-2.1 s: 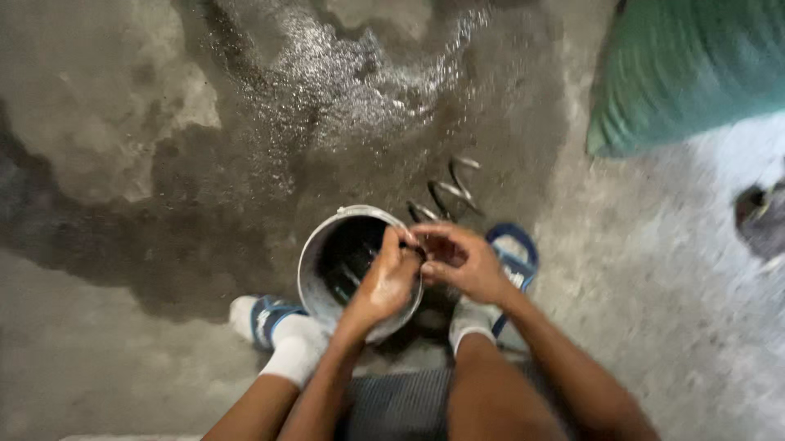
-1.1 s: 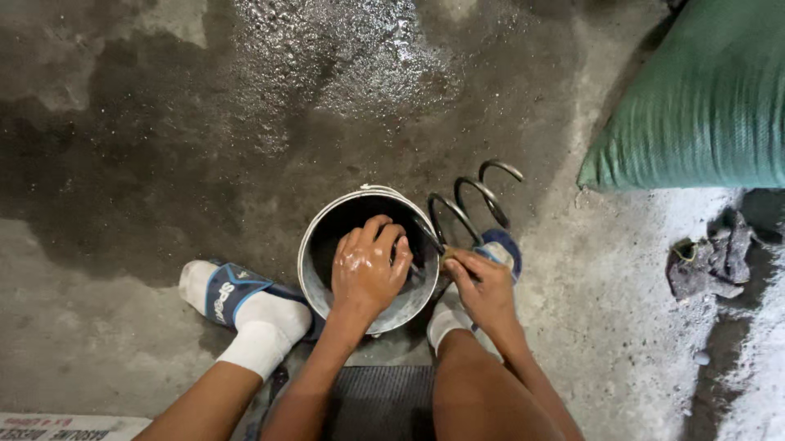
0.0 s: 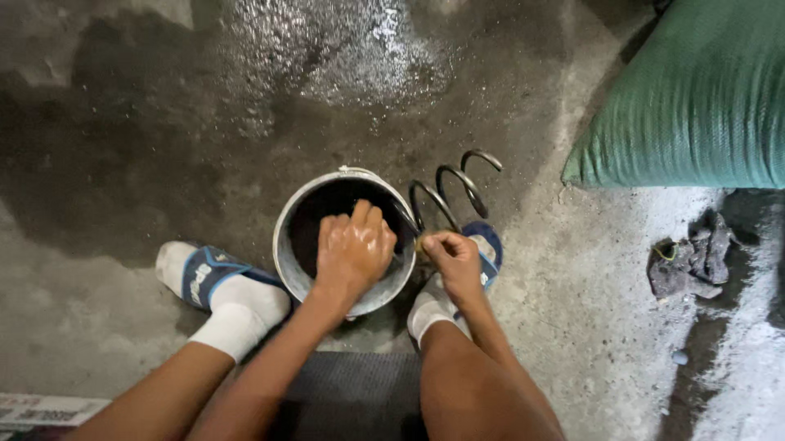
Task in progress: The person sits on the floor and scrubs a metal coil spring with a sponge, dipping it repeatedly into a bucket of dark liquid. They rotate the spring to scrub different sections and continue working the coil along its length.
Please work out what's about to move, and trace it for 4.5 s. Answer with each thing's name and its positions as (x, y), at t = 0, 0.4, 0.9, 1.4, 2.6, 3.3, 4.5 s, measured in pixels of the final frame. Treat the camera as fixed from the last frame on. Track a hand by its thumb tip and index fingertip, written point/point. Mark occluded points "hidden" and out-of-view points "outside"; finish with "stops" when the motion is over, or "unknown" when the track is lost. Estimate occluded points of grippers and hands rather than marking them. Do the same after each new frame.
small yellow sponge: (421, 245) (418, 240) (415, 227) (415, 219) hidden (424, 237) (416, 247)
left hand: (385, 227)/(375, 232) (391, 230)/(377, 235) (395, 228)/(378, 238) (395, 223)/(377, 235) (398, 222)/(379, 235) (401, 222)/(385, 233) (392, 216)/(375, 227)
right hand: (427, 238)/(425, 243) (424, 237)/(422, 242) (422, 227)/(426, 235) (422, 225)/(427, 240) (426, 216)/(417, 236) (430, 229)/(427, 238) (422, 242)/(416, 240)

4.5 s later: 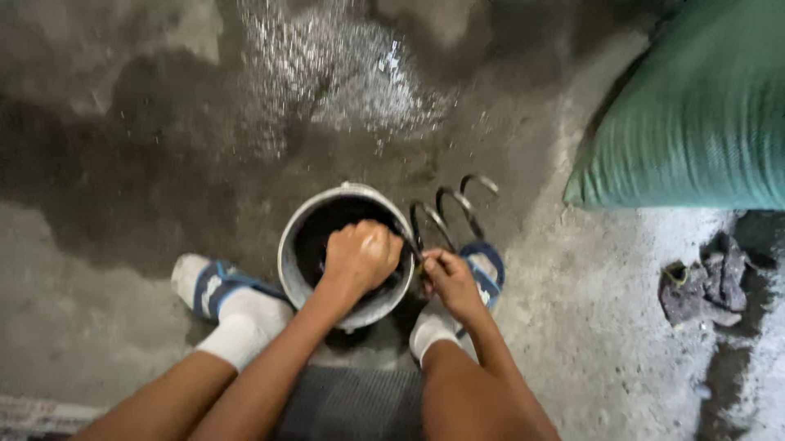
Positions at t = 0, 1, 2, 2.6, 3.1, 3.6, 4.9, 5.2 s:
metal coil spring: (416, 233) (398, 239) (393, 232) (407, 230) (396, 234) (397, 229) (410, 223) (410, 224)
small yellow sponge: (421, 267) hidden (387, 246) (421, 251) (407, 271) (406, 250) hidden hidden
left hand: (395, 235)/(380, 245) (328, 215)/(329, 215) (376, 234)/(383, 244) (406, 262)/(404, 225) (375, 243)/(356, 224) (380, 223)/(352, 245) (397, 212)/(371, 240) (394, 207)/(372, 237)
right hand: (427, 262)/(421, 260) (441, 263)/(420, 255) (444, 244)/(425, 244) (431, 257)/(428, 255) (415, 270)/(411, 267) (410, 252)/(409, 247) (408, 228)/(414, 225) (430, 247)/(433, 243)

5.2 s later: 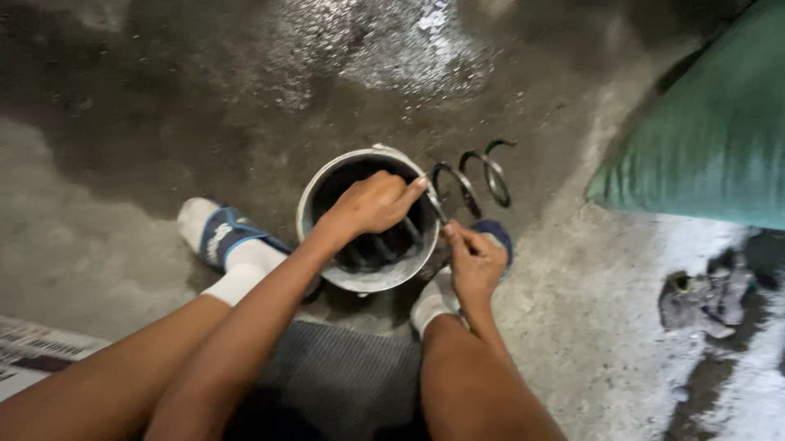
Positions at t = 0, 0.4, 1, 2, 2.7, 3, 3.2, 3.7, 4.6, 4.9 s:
metal coil spring: (433, 200) (429, 186) (436, 190) (434, 189) (431, 189) (432, 189) (430, 188) (431, 188) (425, 185) (422, 178)
small yellow sponge: hidden hidden hidden (447, 216) (462, 211) (468, 218) (480, 223) (442, 209) (446, 206) (442, 199)
left hand: (421, 180)/(391, 208) (423, 184)/(394, 211) (414, 207)/(392, 198) (418, 210)/(395, 206) (415, 211)/(394, 206) stops
right hand: (449, 226)/(452, 223) (451, 217)/(457, 207) (455, 218)/(455, 212) (453, 214)/(452, 213) (447, 201)/(442, 218) (486, 215)/(463, 221) (501, 218)/(478, 221) (439, 212)/(439, 206) (433, 202)/(445, 220) (436, 194)/(446, 213)

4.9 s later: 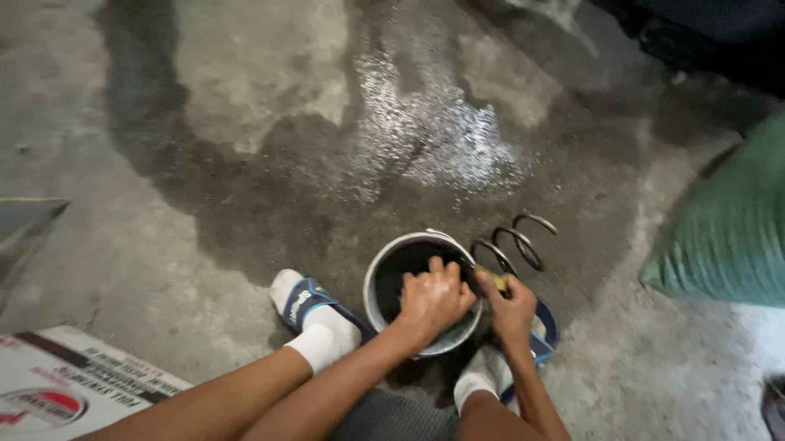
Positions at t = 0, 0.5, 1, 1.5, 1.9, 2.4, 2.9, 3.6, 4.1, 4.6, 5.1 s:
metal coil spring: (473, 262) (490, 262) (485, 258) (484, 254) (471, 268) (472, 261) (461, 269) (452, 266) (454, 271) (459, 274) (463, 275)
small yellow sponge: (494, 282) (510, 284) (513, 281) (509, 272) (516, 304) (472, 289) (468, 283) (462, 276) (458, 293) (434, 269) (451, 274)
left hand: (464, 287)/(448, 279) (467, 281)/(455, 273) (466, 278)/(453, 272) (465, 273)/(452, 266) (474, 304)/(459, 284) (452, 289)/(460, 278) (385, 267)/(384, 271) (454, 278)/(459, 282) (449, 292)/(453, 300) (425, 270)/(431, 273) (378, 273)/(371, 272)
right hand: (488, 277)/(499, 296) (495, 278)/(497, 289) (496, 274)/(499, 278) (492, 262)/(497, 282) (498, 298)/(488, 296) (509, 308)/(464, 282) (494, 291)/(484, 279) (471, 301)/(458, 289) (470, 301)/(468, 304) (472, 314)/(471, 301) (484, 303)/(477, 291)

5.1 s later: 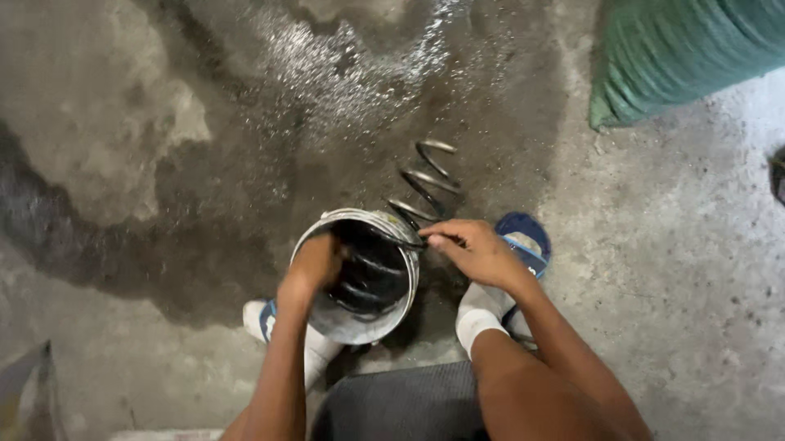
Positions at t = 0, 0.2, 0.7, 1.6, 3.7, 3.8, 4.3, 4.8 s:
metal coil spring: (400, 223) (395, 221) (395, 212) (409, 218) (428, 205) (423, 208) (418, 217) (419, 218)
small yellow sponge: (383, 232) (389, 231) (406, 229) (436, 234) hidden hidden (464, 241) (460, 230)
left hand: (341, 252)/(337, 253) (352, 247)/(350, 249) (388, 241)/(397, 236) (388, 238)/(379, 220) (400, 230)/(388, 212) (399, 236)/(388, 220) (398, 235)/(388, 219) (400, 234)/(392, 215)
right hand: (432, 240)/(424, 229) (428, 240)/(420, 231) (414, 251)/(393, 250) (447, 238)/(444, 228) (352, 353)/(336, 336) (390, 278)/(377, 260) (468, 238)/(465, 243) (461, 235)/(465, 233)

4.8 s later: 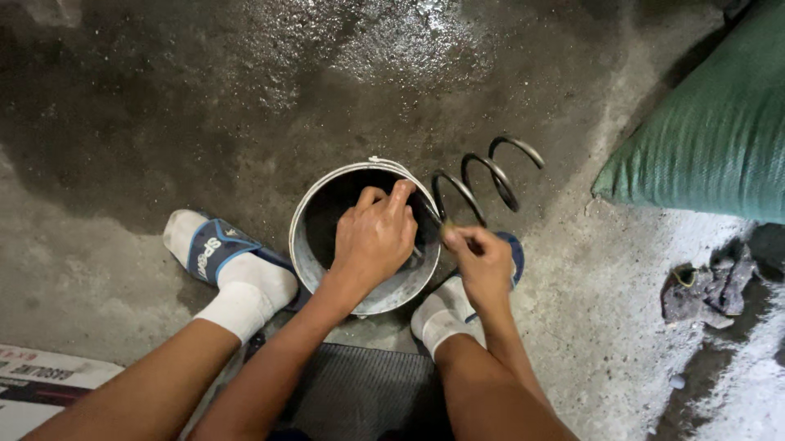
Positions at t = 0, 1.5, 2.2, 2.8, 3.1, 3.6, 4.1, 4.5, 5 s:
metal coil spring: (439, 206) (435, 206) (437, 203) (446, 201) (448, 205) (442, 199) (451, 191) (454, 180) (457, 174)
small yellow sponge: (449, 230) hidden (440, 231) (459, 224) (462, 229) (447, 228) (448, 189) (461, 196) hidden
left hand: (410, 213)/(411, 190) (416, 214)/(412, 196) (402, 210)/(397, 194) (429, 212)/(426, 196) (428, 220)/(422, 212) (423, 213)/(413, 215) (436, 196)/(425, 195) (436, 192)/(425, 188) (437, 188)/(432, 183)
right hand: (450, 237)/(451, 236) (451, 230)/(455, 239) (444, 221)/(437, 234) (470, 211)/(464, 230) (457, 230)/(463, 224) (452, 229)/(449, 218) (455, 196)/(460, 214) (463, 192)/(458, 200) (461, 180)/(458, 193)

